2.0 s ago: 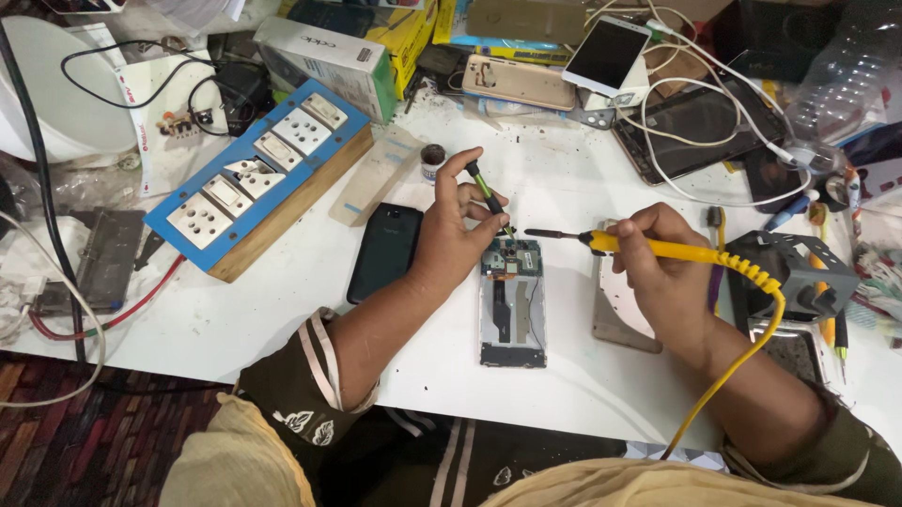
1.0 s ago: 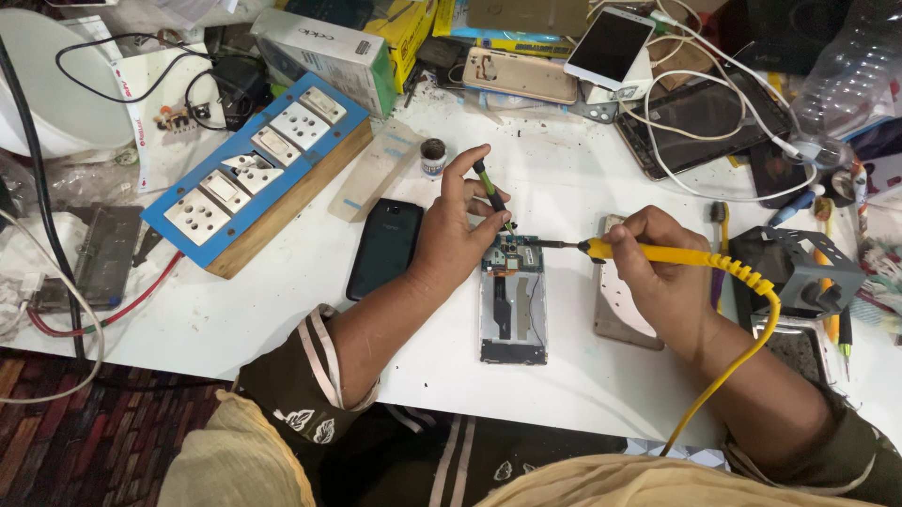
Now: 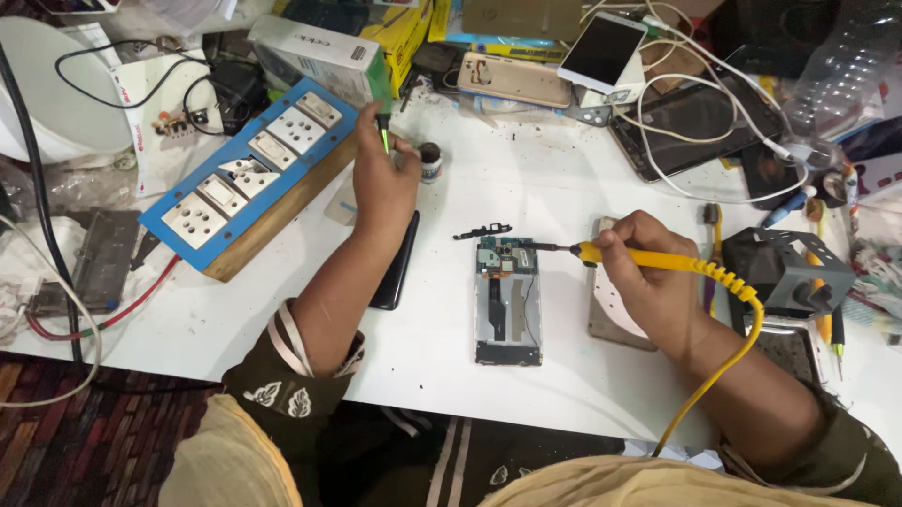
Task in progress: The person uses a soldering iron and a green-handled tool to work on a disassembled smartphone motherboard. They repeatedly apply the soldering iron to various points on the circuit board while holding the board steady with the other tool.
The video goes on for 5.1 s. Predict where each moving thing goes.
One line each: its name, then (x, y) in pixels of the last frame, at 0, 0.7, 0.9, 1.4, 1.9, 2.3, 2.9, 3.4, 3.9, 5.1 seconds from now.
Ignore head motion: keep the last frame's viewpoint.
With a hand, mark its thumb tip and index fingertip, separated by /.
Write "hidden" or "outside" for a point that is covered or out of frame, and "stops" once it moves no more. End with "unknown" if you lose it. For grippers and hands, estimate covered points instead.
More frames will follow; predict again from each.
yellow soldering iron: (623, 256) (637, 240) (631, 250) (620, 253) (637, 240) (632, 241) (628, 246) stops
green and black screwdriver: (386, 141) (518, 202) (517, 201) (515, 196) (409, 142) (443, 170) (482, 191) (491, 193) (499, 195) (506, 201)
small flux jar: (430, 161) (529, 201) (543, 217) (528, 210) (427, 157) stops
left hand: (413, 156)/(382, 105) (522, 225)/(532, 146) (531, 235)/(552, 161) (521, 229)/(524, 156) (436, 169)/(405, 129) (448, 152)/(462, 135) (484, 171)/(467, 147) (496, 179)/(475, 157) (511, 209)/(487, 162) (513, 219)/(496, 168)
right hand: (602, 236)/(606, 246) (630, 220)/(628, 230) (612, 230)/(615, 241) (607, 237)/(609, 243) (624, 215)/(622, 234) (614, 220)/(613, 235) (612, 225)/(613, 241) stops

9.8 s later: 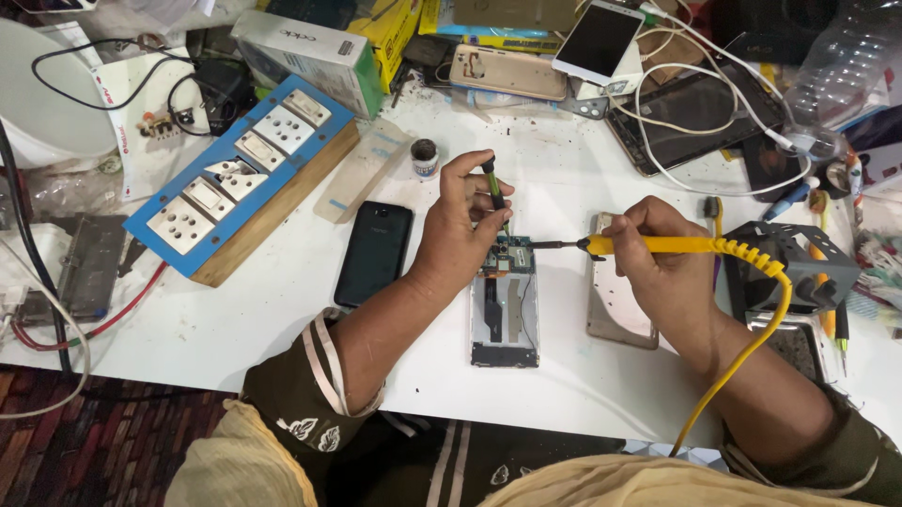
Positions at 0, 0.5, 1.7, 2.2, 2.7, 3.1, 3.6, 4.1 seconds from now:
green and black screwdriver: (495, 192) (496, 192) (497, 193) (495, 192) (496, 192) (488, 186) (425, 144) (435, 149)
small flux jar: (424, 158) (424, 158) (424, 158) (424, 158) (424, 158) (424, 158) (424, 158) (455, 141)
left hand: (508, 214)/(485, 156) (508, 214)/(486, 157) (507, 216)/(494, 152) (507, 214)/(488, 149) (508, 215)/(491, 150) (503, 208)/(474, 134) (441, 157)/(399, 93) (451, 147)/(416, 101)

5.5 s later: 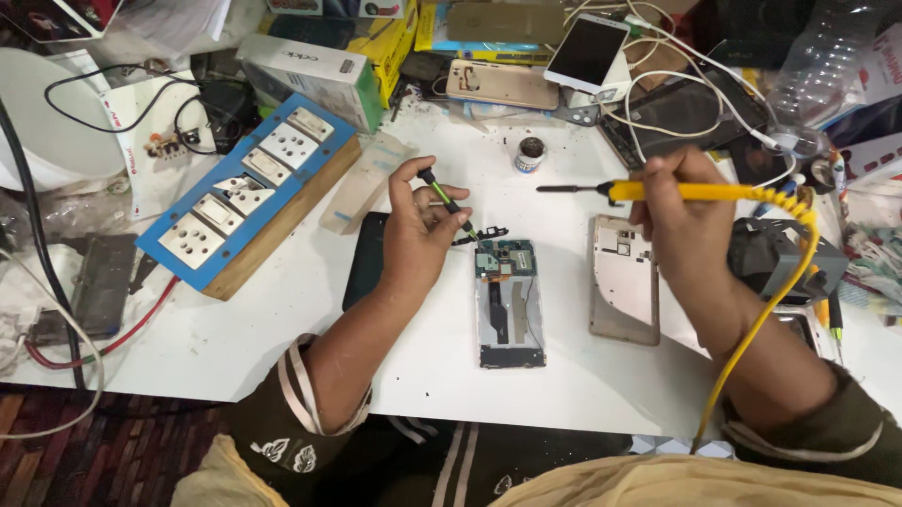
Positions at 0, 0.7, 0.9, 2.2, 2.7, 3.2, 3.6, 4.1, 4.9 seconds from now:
yellow soldering iron: (657, 192) (620, 117) (618, 123) (621, 116) (624, 176) (628, 204) (626, 212) stops
green and black screwdriver: (447, 201) (468, 204) stops
left hand: (465, 216)/(431, 165) (482, 224)/(460, 166) (480, 225)/(458, 163) stops
right hand: (651, 160)/(654, 184) (599, 92)/(598, 114) (593, 97)/(598, 121) (602, 87)/(606, 107) (615, 156)/(601, 170) (617, 181)/(605, 201) (611, 188)/(602, 209) (610, 194)/(602, 212) (606, 198)/(601, 214)

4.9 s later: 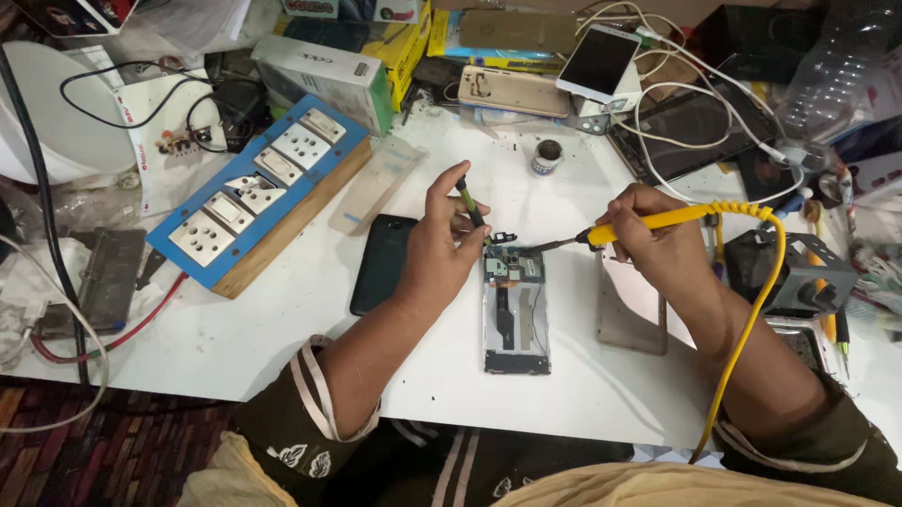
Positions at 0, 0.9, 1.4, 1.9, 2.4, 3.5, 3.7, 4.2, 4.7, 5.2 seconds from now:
yellow soldering iron: (631, 227) (631, 226) (630, 226) (630, 226) (632, 224) (620, 234) (620, 233) (619, 235) (618, 236) (616, 242)
right hand: (613, 207)/(608, 223) (612, 207)/(607, 224) (613, 206)/(608, 225) (613, 205)/(608, 224) (622, 200)/(612, 217) (605, 210)/(597, 232) stops

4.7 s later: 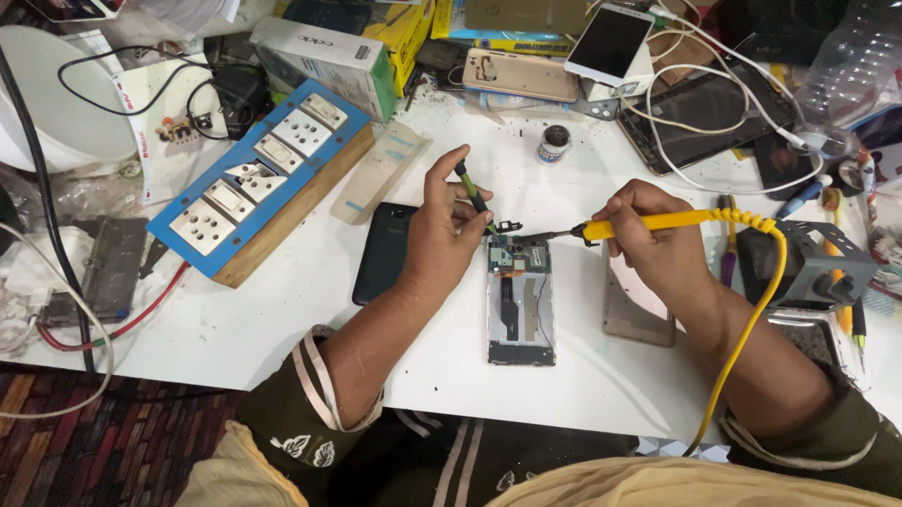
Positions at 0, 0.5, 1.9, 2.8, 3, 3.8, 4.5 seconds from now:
yellow soldering iron: (627, 225) (624, 231) (615, 242) stops
right hand: (612, 202)/(602, 224) (609, 208)/(602, 227) (595, 222)/(591, 238) stops

